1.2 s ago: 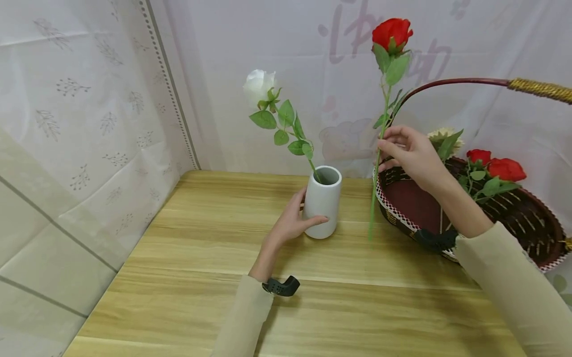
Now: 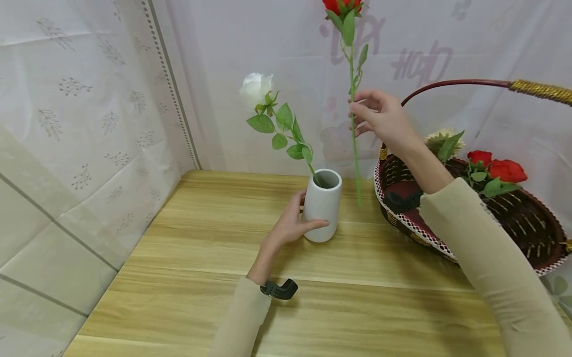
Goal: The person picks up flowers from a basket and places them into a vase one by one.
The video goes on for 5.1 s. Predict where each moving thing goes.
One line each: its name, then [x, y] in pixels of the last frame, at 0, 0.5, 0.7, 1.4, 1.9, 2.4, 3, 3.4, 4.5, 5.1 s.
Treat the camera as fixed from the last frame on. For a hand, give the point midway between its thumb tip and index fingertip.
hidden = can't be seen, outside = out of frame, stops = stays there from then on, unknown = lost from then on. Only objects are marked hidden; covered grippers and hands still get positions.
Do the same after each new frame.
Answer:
large red rose: [351, 65] [334, 58] [329, 55] [312, 54] [306, 70] [304, 82] [307, 92] [311, 99] [316, 106] [311, 113]
right hand: [344, 103] [328, 95] [323, 91] [307, 93] [303, 109] [303, 124] [307, 134] [309, 140] [314, 151] [311, 159]

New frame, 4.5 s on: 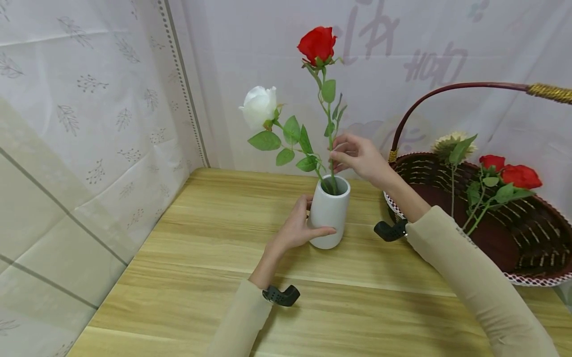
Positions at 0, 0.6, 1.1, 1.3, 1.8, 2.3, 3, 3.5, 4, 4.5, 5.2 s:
large red rose: [328, 106] [322, 114] [319, 117] [320, 118] [322, 120] [323, 123] [325, 127] stops
right hand: [325, 151] [322, 159] [321, 163] [321, 163] [322, 163] [324, 165] [325, 167] [331, 165] [341, 167] [351, 169] [381, 171]

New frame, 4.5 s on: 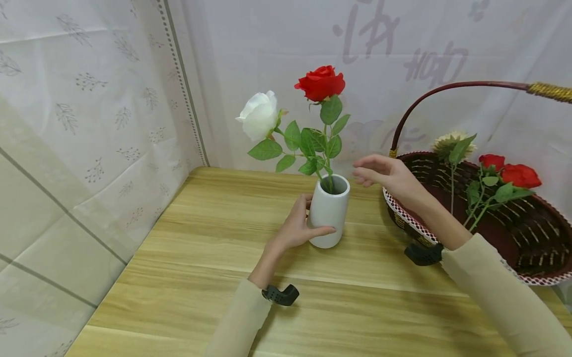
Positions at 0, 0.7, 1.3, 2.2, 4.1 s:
right hand: [351, 168] [381, 171] [409, 168] [459, 159] unknown

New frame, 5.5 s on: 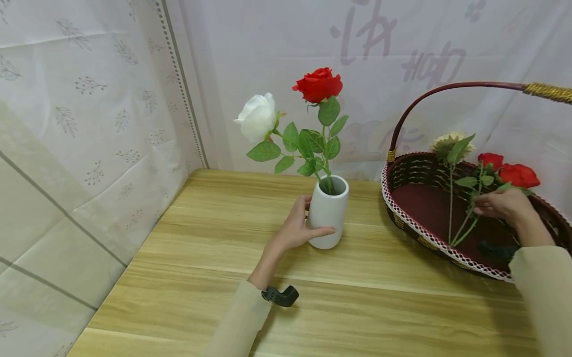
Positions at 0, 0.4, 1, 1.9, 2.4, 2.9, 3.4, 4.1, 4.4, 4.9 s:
small red rose: hidden hidden [489, 172] [481, 157] [464, 157] [445, 162] [429, 163] [412, 148] [404, 132] [396, 107]

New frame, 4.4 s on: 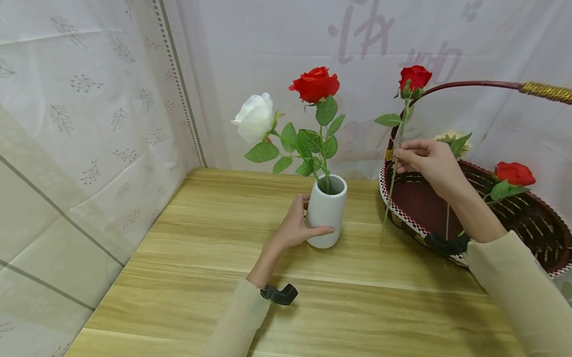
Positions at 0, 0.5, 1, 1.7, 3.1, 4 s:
small red rose: [401, 131] [394, 106] [387, 83] [384, 70] [356, 103] [347, 120]
right hand: [392, 150] [382, 130] [372, 110] [365, 93] [341, 125] [335, 138]

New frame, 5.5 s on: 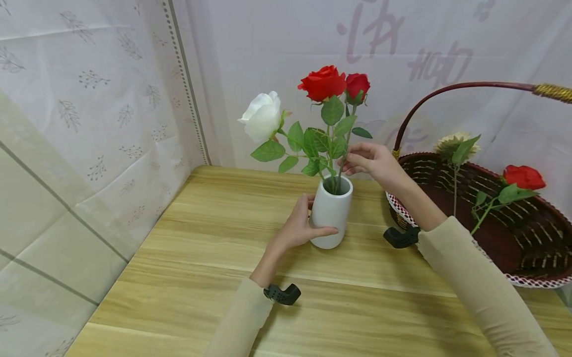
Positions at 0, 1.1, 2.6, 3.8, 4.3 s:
right hand: [338, 155] [351, 162] [425, 158] [450, 157] [462, 162]

